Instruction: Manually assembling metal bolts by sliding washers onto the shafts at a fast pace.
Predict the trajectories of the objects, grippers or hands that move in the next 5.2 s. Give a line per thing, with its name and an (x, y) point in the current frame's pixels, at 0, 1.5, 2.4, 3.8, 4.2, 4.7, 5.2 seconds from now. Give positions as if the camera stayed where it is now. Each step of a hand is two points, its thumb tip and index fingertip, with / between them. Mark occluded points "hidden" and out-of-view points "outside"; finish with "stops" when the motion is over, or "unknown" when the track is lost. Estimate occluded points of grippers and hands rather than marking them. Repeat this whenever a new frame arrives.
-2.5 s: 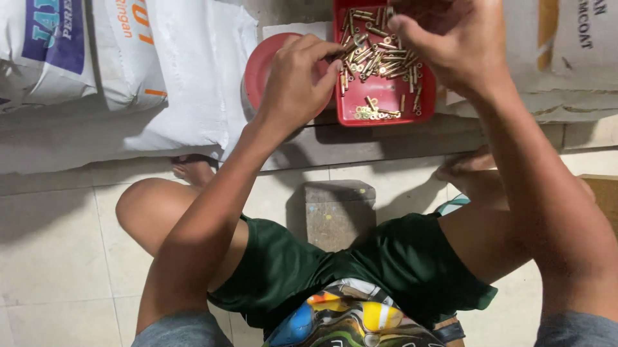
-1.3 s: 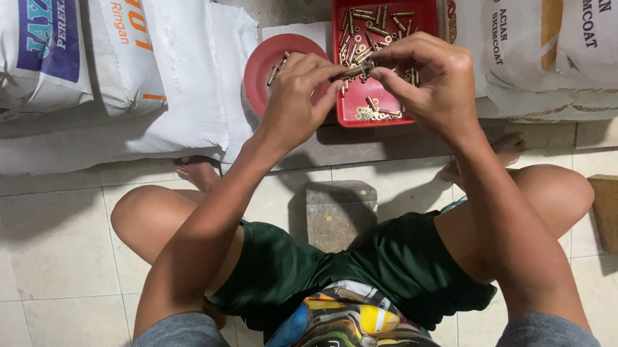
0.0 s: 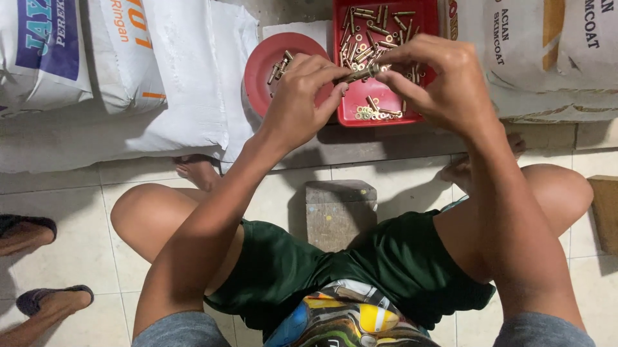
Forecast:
brass anchor bolt: (359, 74) (357, 70) (324, 68) (293, 62) (290, 62) (288, 56) hidden
small hex nut: (375, 69) (375, 67) hidden (306, 58) (303, 54) (301, 50) hidden
left hand: (346, 85)/(349, 72) (344, 77)/(348, 67) (313, 68)/(319, 62) (278, 69)/(283, 60) (274, 64)/(283, 58) (271, 61)/(273, 42) (288, 59)/(273, 17)
right hand: (376, 73)/(379, 64) (371, 75)/(374, 57) (337, 70)/(343, 69) (306, 45)/(313, 71) (303, 58)/(304, 56) (303, 59)/(299, 39) (306, 53)/outside

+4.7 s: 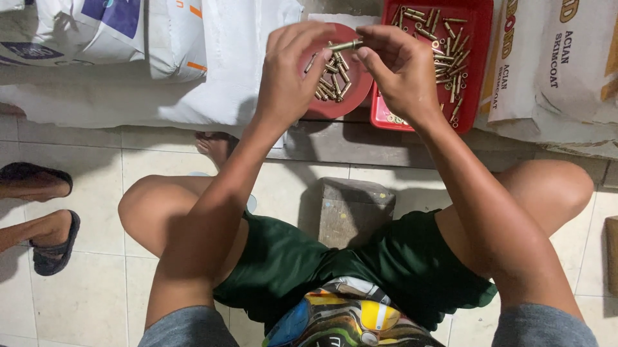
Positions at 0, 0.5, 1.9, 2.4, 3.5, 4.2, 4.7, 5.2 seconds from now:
brass anchor bolt: hidden hidden hidden (437, 86) (417, 74) (420, 72) (405, 87) (428, 81)
left hand: (327, 49)/(333, 29) (343, 49)/(339, 3) (407, 105)/(410, 98) (406, 90)/(415, 82) (401, 69)/(414, 45) (356, 40)/(389, 47) (392, 81)/(414, 85) (419, 92)/(403, 111)
right hand: (359, 52)/(359, 31) (367, 46)/outside (425, 114)/(424, 104) (436, 92)/(437, 83) (436, 79)/(430, 67) (428, 74)/(432, 67) (401, 97)/(407, 74) (438, 65)/(428, 65)

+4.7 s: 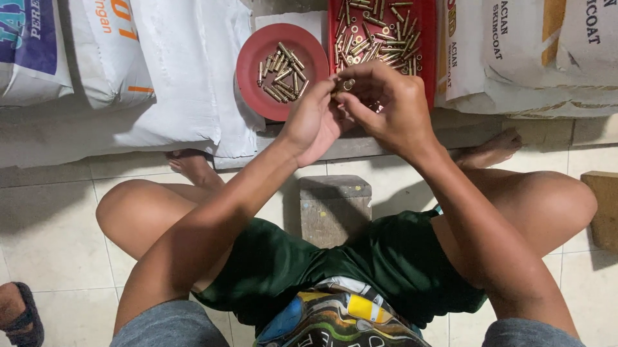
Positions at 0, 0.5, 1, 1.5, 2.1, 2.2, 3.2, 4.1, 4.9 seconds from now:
brass anchor bolt: (345, 86) (362, 78) (346, 93) (340, 79) (341, 79) (342, 78) (345, 83) (340, 71) (328, 75)
flat brass washer: hidden hidden hidden hidden hidden hidden (356, 75) (347, 63) (337, 66)
left hand: (334, 81)/(357, 81) (354, 90)/(346, 109) (354, 102)/(355, 105) (344, 90)/(328, 100) (340, 91)/(341, 85) (341, 91)/(343, 82) (335, 92)/(347, 76) (344, 80)/(340, 83) (324, 84)/(330, 74)
right hand: (340, 97)/(340, 74) (369, 61)/(361, 62) (345, 81)/(341, 84) (390, 106)/(393, 92) (387, 107)/(382, 100) (385, 105)/(383, 99) (358, 75)/(365, 43) (350, 69)/(353, 75) (355, 100)/(357, 99)

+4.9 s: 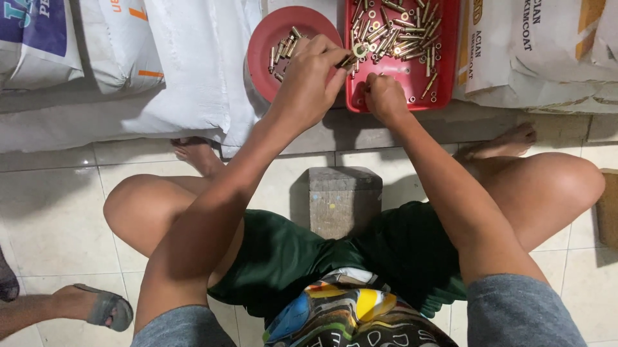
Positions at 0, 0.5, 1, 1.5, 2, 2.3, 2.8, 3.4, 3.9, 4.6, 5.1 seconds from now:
brass anchor bolt: (350, 59) (341, 62) (353, 51) (379, 64) (377, 61) (376, 62) (380, 62) (378, 64) (379, 65) stops
small hex nut: hidden hidden (385, 5) (401, 51) (390, 50) (391, 49) (393, 53) (388, 55) (392, 57) (391, 59) (387, 61)
left hand: (345, 69)/(351, 58) (338, 72)/(343, 57) (347, 64)/(349, 48) (369, 78)/(374, 64) (370, 75)/(372, 72) (367, 75)/(376, 62) (371, 77)/(379, 67) (369, 78)/(373, 72) (369, 82)/(374, 72) (368, 81)/(371, 73) (368, 83)/(367, 76)
right hand: (369, 88)/(371, 87) (368, 62)/(362, 53) (379, 14)/outside (399, 57)/(405, 45) (391, 53)/(397, 37) (387, 52)/(403, 45) (390, 51)/(407, 48) (407, 49)/(401, 10) (393, 59)/(394, 53) (392, 60)/(398, 58) (396, 61)/(395, 33)

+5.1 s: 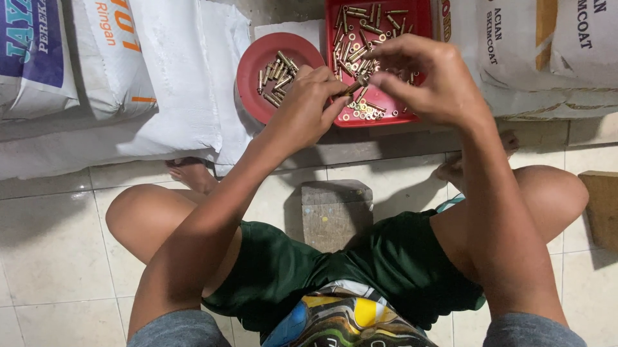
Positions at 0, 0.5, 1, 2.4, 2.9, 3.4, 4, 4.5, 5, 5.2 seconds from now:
brass anchor bolt: (354, 87) (360, 86) (333, 78) hidden hidden hidden hidden hidden hidden hidden
brass anchor bolt: hidden hidden hidden hidden hidden (380, 66) (363, 56) (348, 63) (356, 56) (357, 53)
brass anchor sleeve: hidden hidden hidden hidden (363, 93) (352, 70) (340, 50) (332, 47) (343, 47) hidden
left hand: (348, 100)/(347, 94) (349, 97)/(350, 93) (325, 90)/(328, 88) (356, 96)/(359, 85) (363, 95)/(360, 92) (353, 70)/(363, 58) (327, 39)/(329, 27) (315, 34)/(313, 25) (347, 56)/(334, 37) (361, 67)/(349, 40)
right hand: (369, 80)/(367, 56) (371, 87)/(364, 67) (342, 74)/(349, 73) (377, 110)/(382, 90) (374, 111)/(377, 104) (385, 74)/(378, 54) (369, 67)/(366, 54) (358, 76)/(356, 63) (370, 66)/(373, 42) (359, 84)/(358, 47)

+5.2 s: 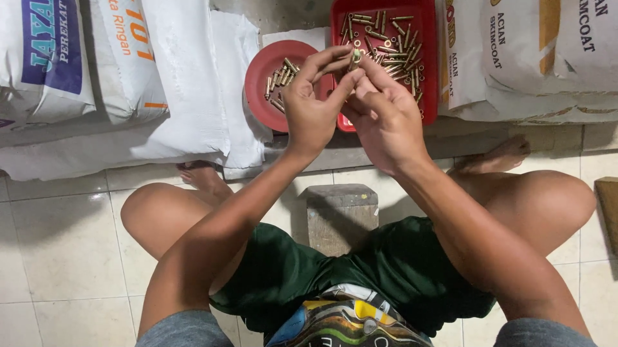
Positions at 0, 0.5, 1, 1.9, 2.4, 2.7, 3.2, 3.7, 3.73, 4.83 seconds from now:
brass anchor bolt: (355, 60) (343, 58) (358, 77) (338, 77) (341, 81) (348, 81) (354, 80) (346, 82) (346, 82) (349, 89)
flat brass washer: hidden hidden hidden (358, 110) (362, 90) (370, 48) (362, 73) (350, 73) (350, 73) (358, 83)
left hand: (359, 73)/(347, 48) (346, 74)/(342, 61) (362, 93)/(351, 114) (339, 90)/(337, 75) (336, 94)/(335, 78) (344, 94)/(343, 80) (347, 94)/(350, 77) (339, 93)/(342, 79) (339, 93)/(342, 80) (345, 97)/(348, 84)
right hand: (357, 89)/(357, 54) (345, 88)/(364, 35) (355, 97)/(355, 55) (355, 115)/(362, 107) (364, 90)/(360, 93) (376, 47)/(378, 39) (365, 67)/(368, 62) (354, 65)/(353, 66) (352, 67)/(353, 66) (399, 120)/(411, 119)

